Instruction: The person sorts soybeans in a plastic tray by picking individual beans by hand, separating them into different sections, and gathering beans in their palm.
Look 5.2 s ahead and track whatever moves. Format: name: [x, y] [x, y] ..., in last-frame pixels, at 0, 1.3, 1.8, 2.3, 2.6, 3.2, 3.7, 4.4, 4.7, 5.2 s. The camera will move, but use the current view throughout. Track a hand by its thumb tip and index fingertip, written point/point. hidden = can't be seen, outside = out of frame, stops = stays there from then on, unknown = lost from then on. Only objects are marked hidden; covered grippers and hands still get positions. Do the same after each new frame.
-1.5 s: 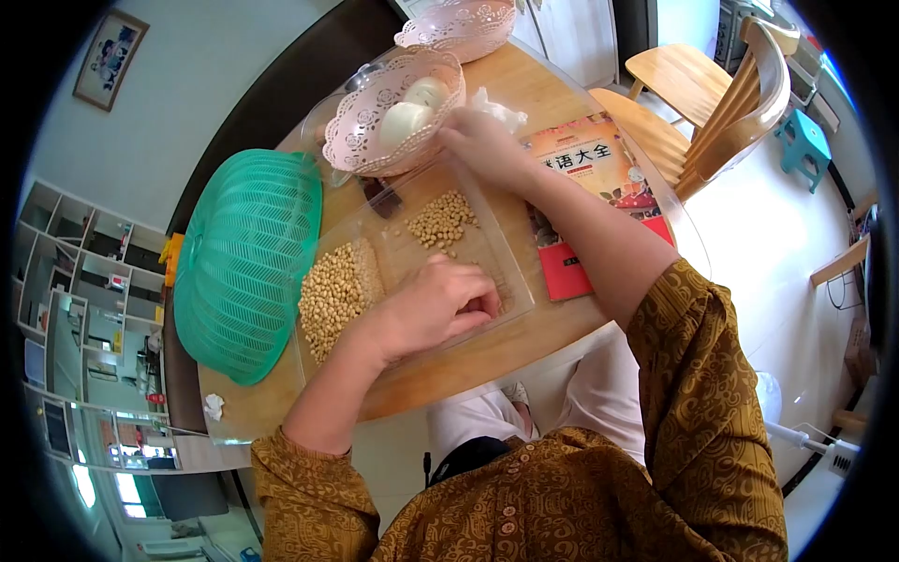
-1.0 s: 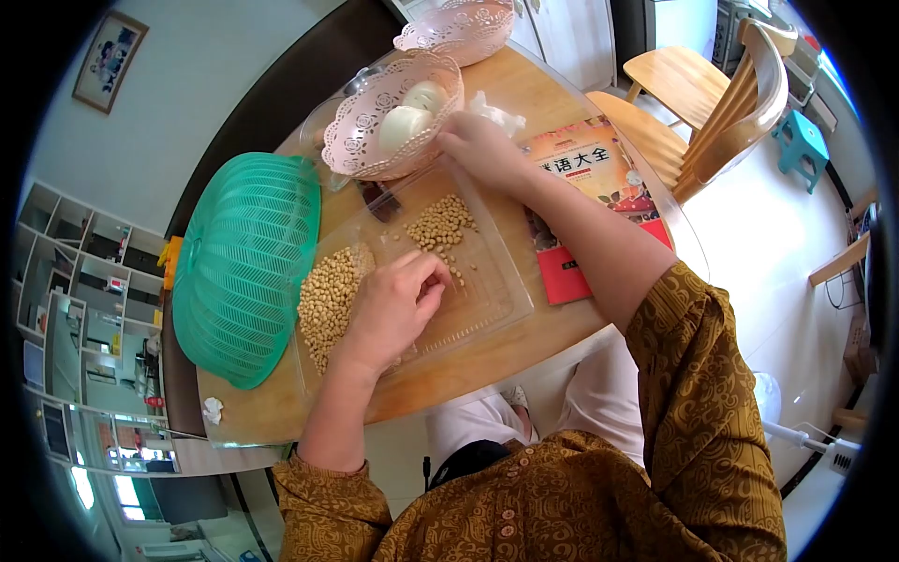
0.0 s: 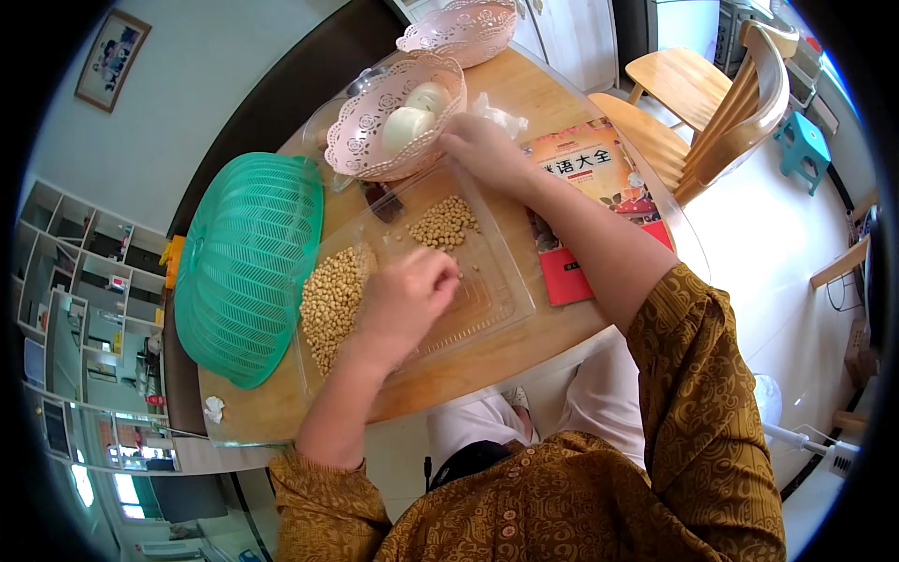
left hand: [446, 283]/[442, 276] [441, 285]/[437, 277] [438, 288]/[436, 281] [313, 309]/[313, 298] [370, 289]/[369, 271] [456, 284]/[450, 273] [459, 285]/[457, 276] [441, 286]/[439, 277] [324, 300]/[321, 292] [426, 280]/[422, 267]

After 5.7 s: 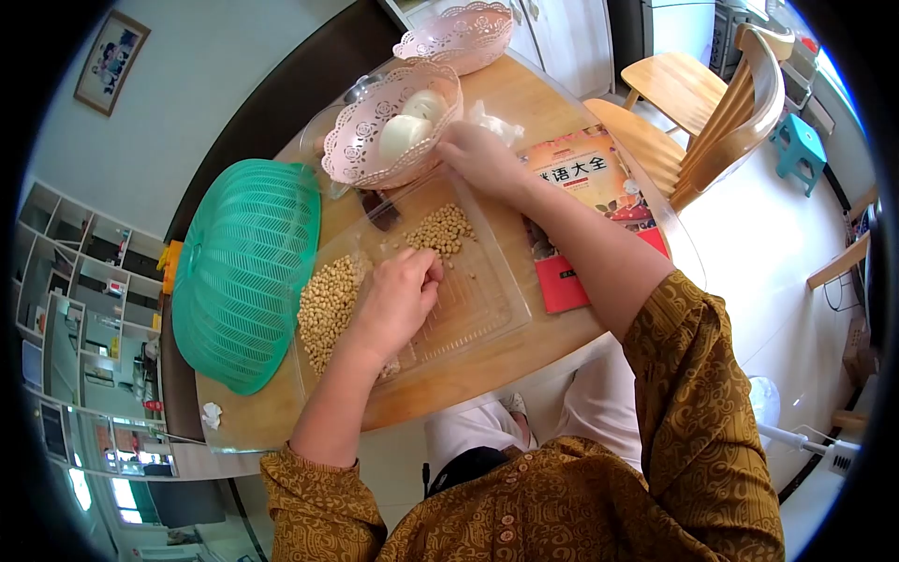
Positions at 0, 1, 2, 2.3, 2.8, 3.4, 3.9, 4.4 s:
left hand: [431, 282]/[430, 273] [438, 280]/[434, 273] [441, 284]/[439, 275] [442, 287]/[440, 277] [338, 284]/[332, 280] [421, 277]/[417, 261] [446, 278]/[439, 257] [453, 270]/[449, 261]

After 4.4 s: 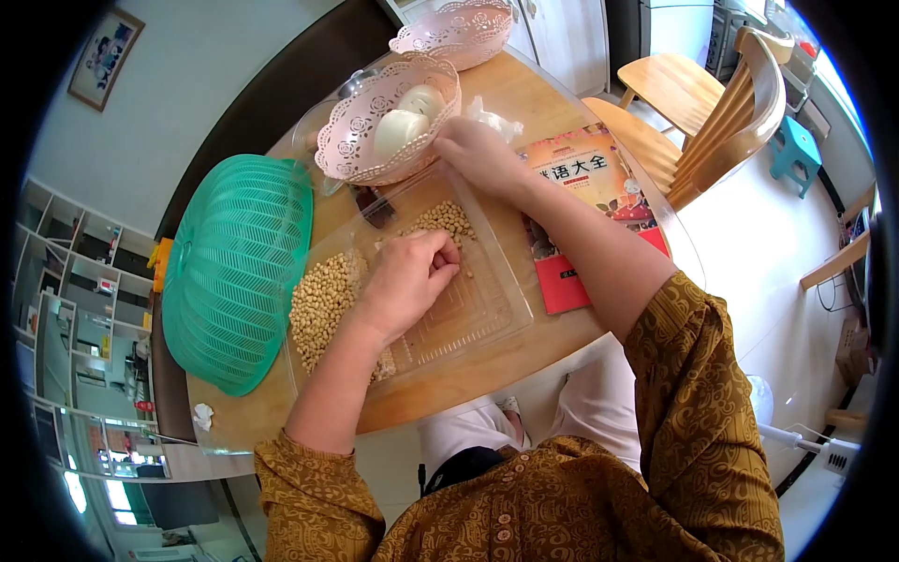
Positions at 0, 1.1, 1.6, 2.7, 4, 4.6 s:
left hand: [450, 269]/[446, 260] [325, 288]/[318, 280] [418, 262]/[417, 245] [305, 299]/[303, 291] [428, 266]/[430, 258] [418, 264]/[420, 252]

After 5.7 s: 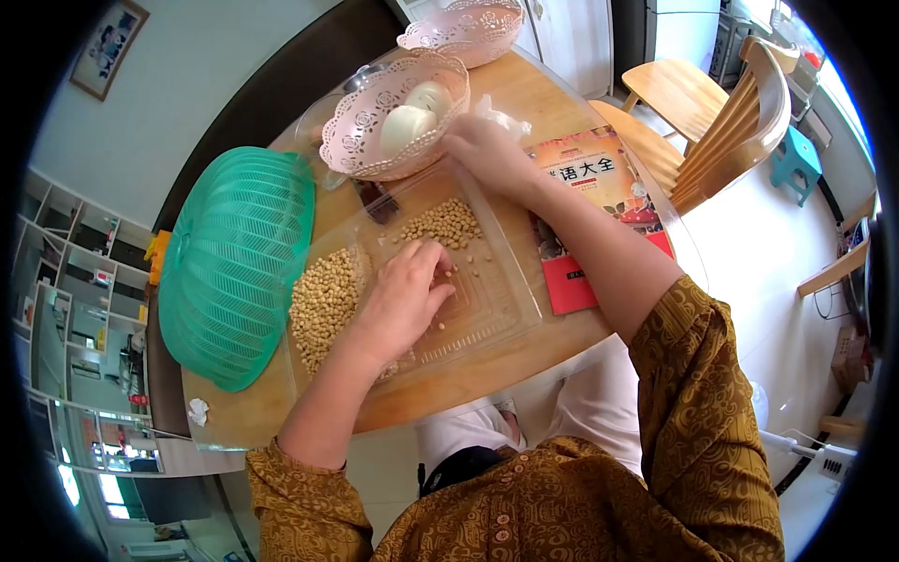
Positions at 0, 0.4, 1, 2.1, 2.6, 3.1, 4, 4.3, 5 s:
clear plastic hinged tray of soybeans: [399, 284] [399, 284] [399, 284] [399, 284] [399, 284] [399, 284] [389, 292] [358, 306] [348, 318]
left hand: [448, 287]/[440, 270] [444, 289]/[439, 280] [344, 280]/[337, 270] [431, 312]/[428, 307] [444, 326]/[443, 320] [428, 304]/[429, 297] [286, 367]/[286, 347] [291, 367]/[276, 333] [295, 361]/[285, 333]
right hand: [445, 139]/[449, 145] [445, 140]/[449, 145] [445, 140]/[449, 146] [448, 139]/[448, 146] [449, 138]/[450, 146] [448, 138]/[450, 147] [458, 136]/[465, 147] [476, 132]/[482, 142] [471, 127]/[477, 137]

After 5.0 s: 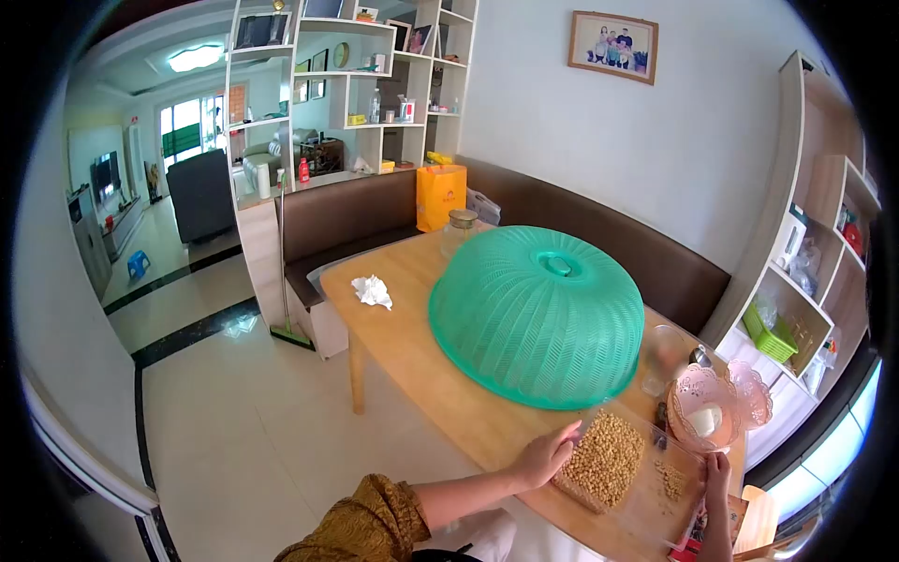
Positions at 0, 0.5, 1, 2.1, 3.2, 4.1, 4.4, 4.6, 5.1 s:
left hand: [571, 443]/[577, 422] [573, 453]/[583, 437] [578, 451]/[585, 434] [577, 453]/[587, 436] [563, 452]/[579, 438] [551, 438]/[564, 426] [600, 435]/[610, 420] [682, 441]/[693, 439] [659, 435]/[673, 442]
right hand: [713, 453]/[709, 460] [661, 460]/[682, 440] [605, 448]/[634, 425] [623, 460]/[647, 431] [654, 478]/[658, 468] [657, 491]/[655, 486] [655, 486]/[652, 482] [655, 487]/[653, 484] [678, 463]/[681, 461]

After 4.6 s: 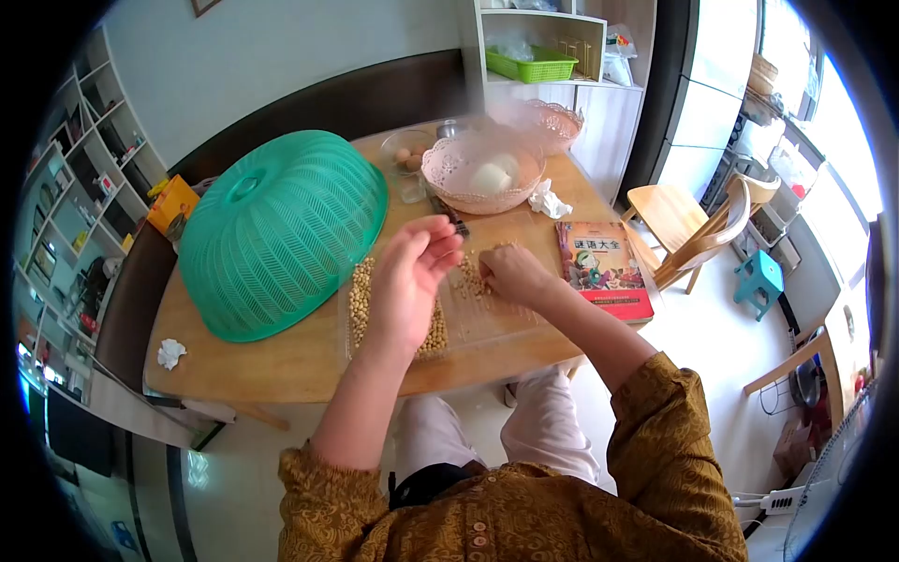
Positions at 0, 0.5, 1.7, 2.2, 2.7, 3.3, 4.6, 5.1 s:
small handful of soybeans: hidden [468, 232] [437, 258] [428, 254] [430, 256] [437, 256] [423, 258] [426, 257]
left hand: [416, 234]/[435, 220] [432, 235]/[457, 228] [406, 236]/[435, 225] [396, 240]/[423, 224] [397, 239]/[425, 225] [410, 238]/[435, 227] [394, 243]/[415, 228] [397, 241]/[418, 228]
right hand: [491, 275]/[487, 274] [478, 242]/[482, 236] [487, 269]/[485, 266] [455, 249]/[462, 234] [471, 273]/[472, 266] [443, 225]/[444, 216] [483, 291]/[464, 278] [476, 291]/[471, 286]

